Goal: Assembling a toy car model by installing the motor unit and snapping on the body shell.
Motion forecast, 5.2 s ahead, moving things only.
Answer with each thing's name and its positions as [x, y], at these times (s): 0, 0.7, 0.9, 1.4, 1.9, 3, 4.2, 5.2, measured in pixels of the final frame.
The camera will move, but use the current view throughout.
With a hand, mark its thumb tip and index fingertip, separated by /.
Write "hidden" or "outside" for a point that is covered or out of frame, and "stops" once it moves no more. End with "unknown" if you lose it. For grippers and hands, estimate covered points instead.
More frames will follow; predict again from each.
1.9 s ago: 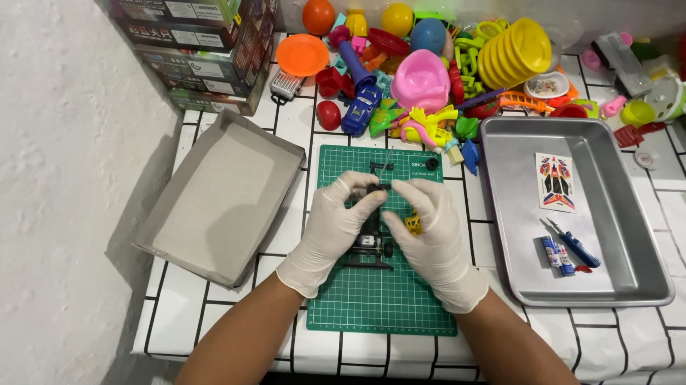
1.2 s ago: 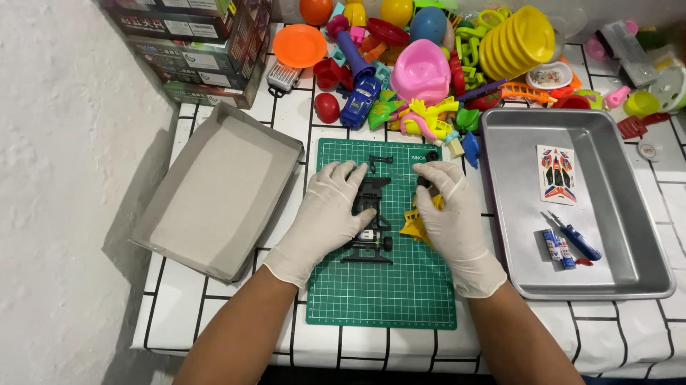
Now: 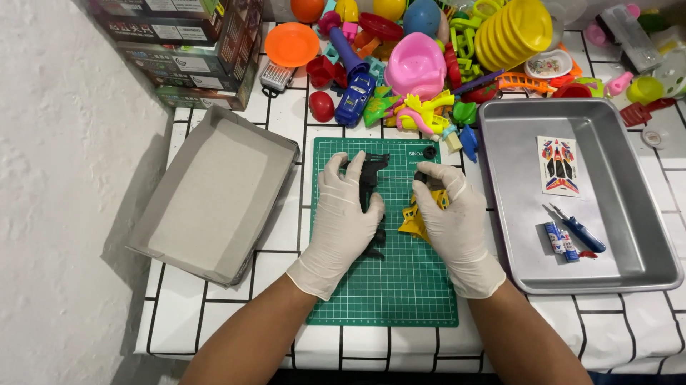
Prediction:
black toy car chassis: [370, 205] [367, 205] [368, 203] [378, 204] [391, 200] [395, 198] [466, 175] [405, 208]
black wheel with metal axle: [421, 178] [411, 181] [407, 178] [403, 180] [420, 175] [421, 176] [503, 150] [434, 175]
black wheel: [430, 153] [430, 153] [430, 153] [430, 153] [430, 153] hidden hidden [358, 174]
left hand: [374, 195]/[360, 151] [372, 194]/[358, 148] [375, 195]/[354, 141] [383, 198]/[363, 141] [401, 202]/[384, 151] [389, 191]/[388, 182] [429, 166]/[437, 148] [353, 175]/[353, 162]
right hand: [418, 184]/[420, 164] [408, 189]/[412, 169] [404, 187]/[406, 165] [399, 187]/[404, 168] [407, 179]/[421, 165] [418, 181]/[422, 163] [481, 155]/[502, 152] [416, 187]/[435, 175]

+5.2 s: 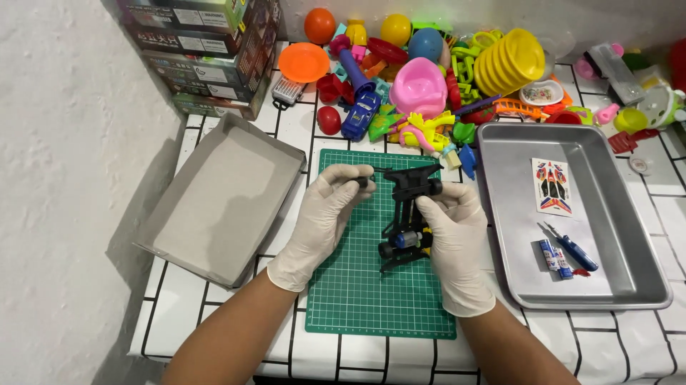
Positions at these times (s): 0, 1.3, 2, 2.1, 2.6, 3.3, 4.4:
black toy car chassis: [407, 217] [395, 215] stops
black wheel with metal axle: [435, 187] [424, 190] stops
black wheel: [363, 183] [369, 191] [369, 193] [369, 194] [370, 195] [371, 195] [375, 187]
left hand: [358, 183]/[359, 171] [372, 198]/[361, 196] [378, 201]/[364, 200] [377, 201]/[364, 201] [377, 203]/[364, 203] [380, 204]/[365, 199] [390, 213]/[388, 205]
right hand: [418, 198]/[436, 187] [407, 200]/[425, 191] [405, 201]/[422, 193] [405, 201]/[421, 192] [406, 202]/[422, 193] [404, 203]/[420, 192] [403, 200]/[441, 176]

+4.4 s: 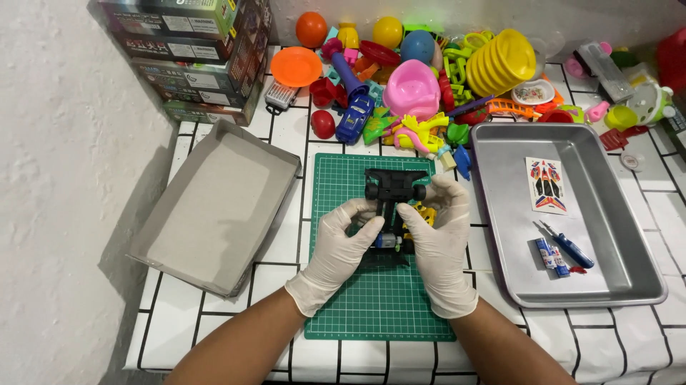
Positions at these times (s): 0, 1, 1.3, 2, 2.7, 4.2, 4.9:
black toy car chassis: [390, 217] [389, 215] [388, 213] [366, 195] [350, 183] [369, 189] [365, 190]
black wheel with metal axle: [419, 192] [418, 192] [417, 189] [387, 164] [372, 152] [393, 163] [392, 162]
black wheel: [371, 191] [368, 188] [366, 186] [339, 169] [324, 154] [348, 158] [349, 159]
black plastic retaining bracket: hidden hidden hidden hidden hidden [392, 170] [369, 183]
left hand: [386, 217]/[384, 209] [381, 215]/[380, 205] [380, 214]/[378, 204] [357, 195]/[354, 185] [343, 181]/[339, 170] [360, 194]/[361, 170] [357, 191]/[358, 168]
right hand: [399, 204]/[437, 179] [414, 197]/[426, 185] [428, 193]/[422, 188] [440, 188]/[435, 183] [393, 182]/[381, 171] [396, 177]/[399, 156] [378, 187]/[372, 172]

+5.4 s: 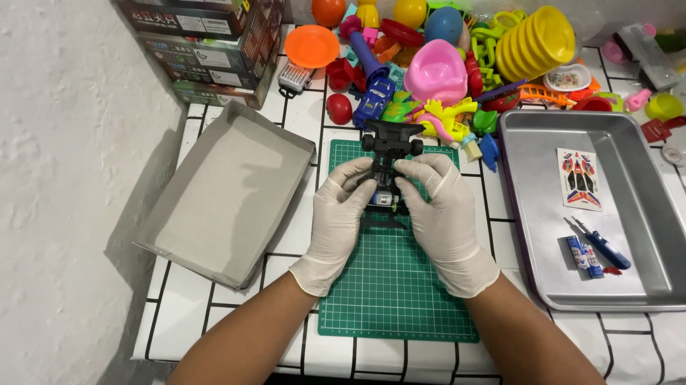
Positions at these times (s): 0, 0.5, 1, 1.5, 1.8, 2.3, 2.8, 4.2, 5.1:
black toy car chassis: [386, 174] [391, 175] [390, 176] [391, 176] [388, 173] [386, 185] [385, 195] [390, 182] [394, 191]
black wheel: [368, 142] [371, 143] [370, 144] [370, 141] [364, 139] [359, 157] [363, 161] [365, 153] [374, 158]
left hand: [376, 180]/[370, 159] [380, 182]/[374, 162] [378, 184]/[371, 162] [377, 181]/[372, 158] [374, 181]/[369, 156] [379, 177]/[376, 167] [383, 180]/[382, 174] [384, 184]/[380, 162] [392, 187]/[384, 169]
right hand: [402, 177]/[398, 161] [405, 177]/[403, 162] [405, 176]/[404, 164] [405, 176]/[403, 161] [410, 174]/[415, 157] [390, 178]/[394, 170] [394, 188]/[396, 172] stops

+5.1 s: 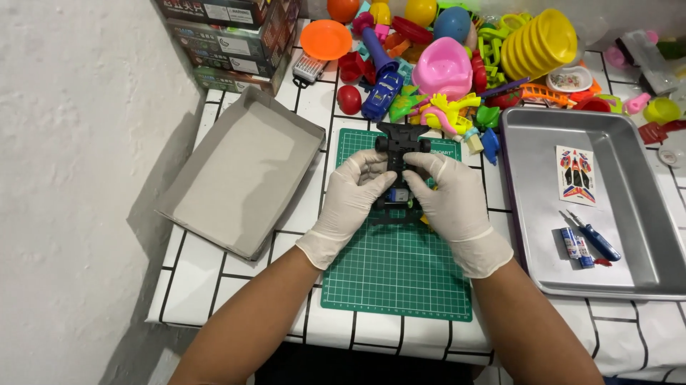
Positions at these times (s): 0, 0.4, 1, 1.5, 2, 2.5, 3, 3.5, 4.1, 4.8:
black toy car chassis: [399, 174] [397, 200] [391, 211] [389, 209] [390, 213] [390, 213] stops
black wheel with metal axle: [424, 147] hidden hidden hidden [411, 183] [410, 190] stops
black wheel: [382, 143] [377, 170] hidden hidden hidden [372, 185] [372, 185] [372, 185] hidden hidden
yellow car body shell: [426, 219] [426, 219] [426, 219] [426, 219] [426, 219] [426, 219] [440, 206] [442, 200] stops
left hand: [397, 171]/[390, 155] [373, 137]/[372, 133] [375, 165]/[375, 159] [372, 178]/[377, 168] [370, 181]/[378, 172] [366, 170]/[374, 163] [349, 154]/[355, 151] [359, 157]/[363, 153] [381, 198]/[387, 178] [377, 195]/[382, 177]
right hand: [405, 173]/[405, 156] [406, 198]/[404, 186] [401, 210]/[399, 200] [408, 188]/[404, 172] [410, 196]/[406, 176] [445, 171]/[439, 163] [444, 182]/[440, 176] [432, 207]/[434, 203] [436, 236]/[446, 223] [445, 234]/[450, 224]

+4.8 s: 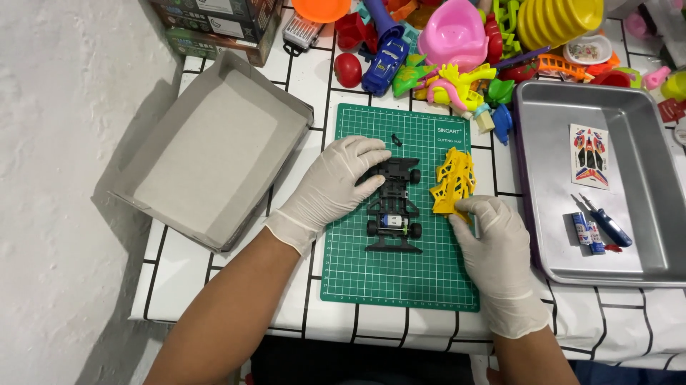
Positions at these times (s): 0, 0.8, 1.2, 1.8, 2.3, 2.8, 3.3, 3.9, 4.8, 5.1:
black toy car chassis: [394, 204] [389, 204] [388, 204] [389, 203] [396, 204] [394, 203] [398, 194] [403, 183] [395, 178] [395, 181]
black wheel with metal axle: [415, 175] [420, 175] [423, 174] [424, 174] [420, 172] [418, 170] [423, 160] [433, 160] [415, 145] [414, 148]
black wheel: hidden hidden hidden hidden [380, 171] [377, 172] [379, 165] [376, 163] [369, 147] [368, 149]
yellow car body shell: [453, 183] [407, 186] [404, 189] [403, 185] [403, 188] [398, 193] [403, 192] [407, 192] [400, 173] [402, 175]
left hand: [384, 179]/[389, 159] [383, 179]/[392, 144] [386, 178]/[398, 136] [382, 176]/[401, 136] [379, 178]/[399, 145] [389, 179]/[395, 152] [397, 185]/[405, 139] [419, 198]/[395, 117] [412, 155]/[405, 156] [405, 156]/[402, 160]
right hand: [453, 220]/[461, 210] [423, 232]/[415, 217] [414, 240]/[410, 225] [409, 236]/[408, 225] [415, 232]/[409, 215] [409, 230]/[405, 211] [408, 232]/[421, 192] [406, 231]/[422, 197] [399, 221]/[413, 174] [397, 218]/[413, 172]

